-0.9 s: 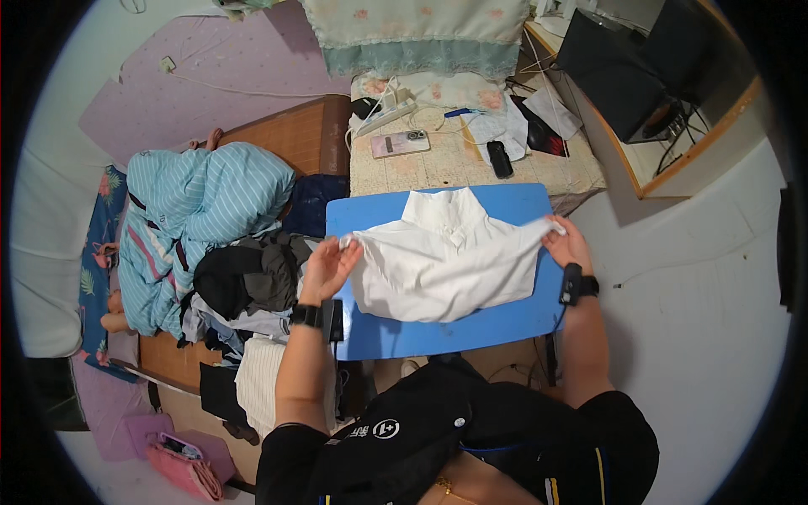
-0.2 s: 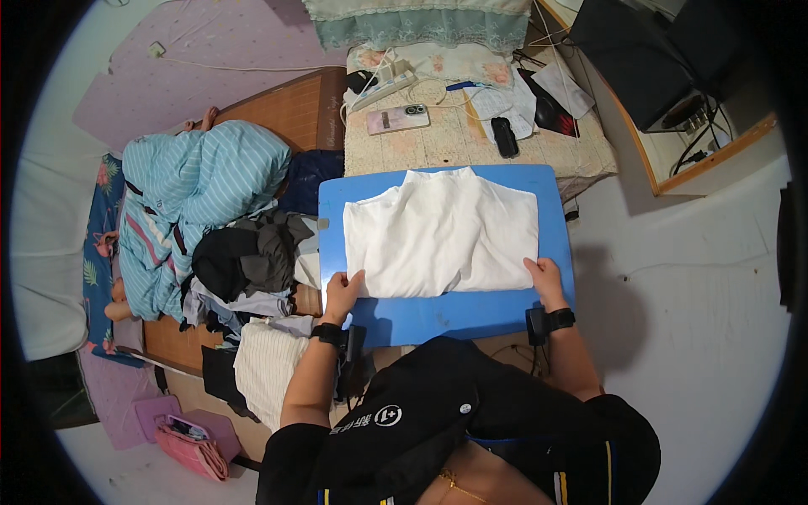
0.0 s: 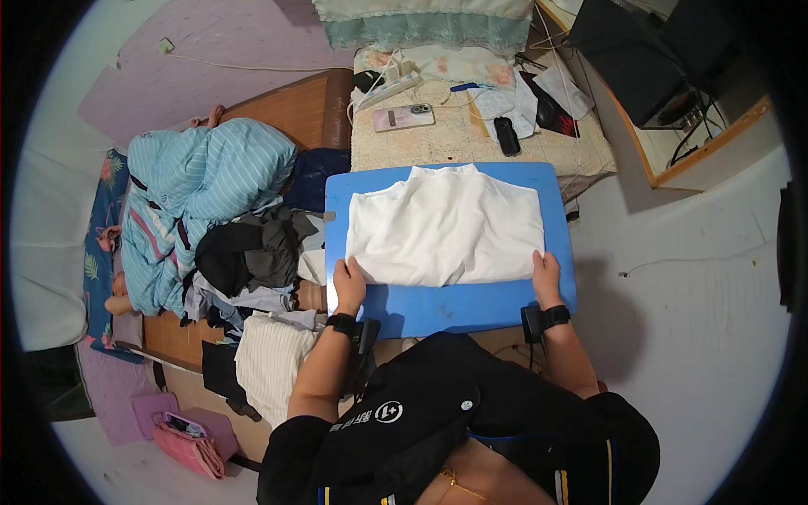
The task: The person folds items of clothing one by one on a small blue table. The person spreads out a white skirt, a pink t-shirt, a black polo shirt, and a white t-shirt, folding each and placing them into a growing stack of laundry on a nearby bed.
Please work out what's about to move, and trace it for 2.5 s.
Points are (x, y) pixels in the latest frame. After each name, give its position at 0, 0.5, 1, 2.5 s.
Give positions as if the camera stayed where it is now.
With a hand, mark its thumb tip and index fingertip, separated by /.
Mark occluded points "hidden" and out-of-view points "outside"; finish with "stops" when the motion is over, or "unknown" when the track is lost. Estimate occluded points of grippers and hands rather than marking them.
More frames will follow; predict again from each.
white sleeveless high-neck top: (446, 230) (442, 253) (445, 243) (431, 251)
left hand: (353, 258)/(352, 269) (341, 260)/(330, 256) (342, 209)/(339, 217) (442, 286)/(442, 256)
right hand: (531, 255)/(533, 266) (537, 253)/(546, 256) (535, 207)/(537, 213) (516, 268)/(516, 268)

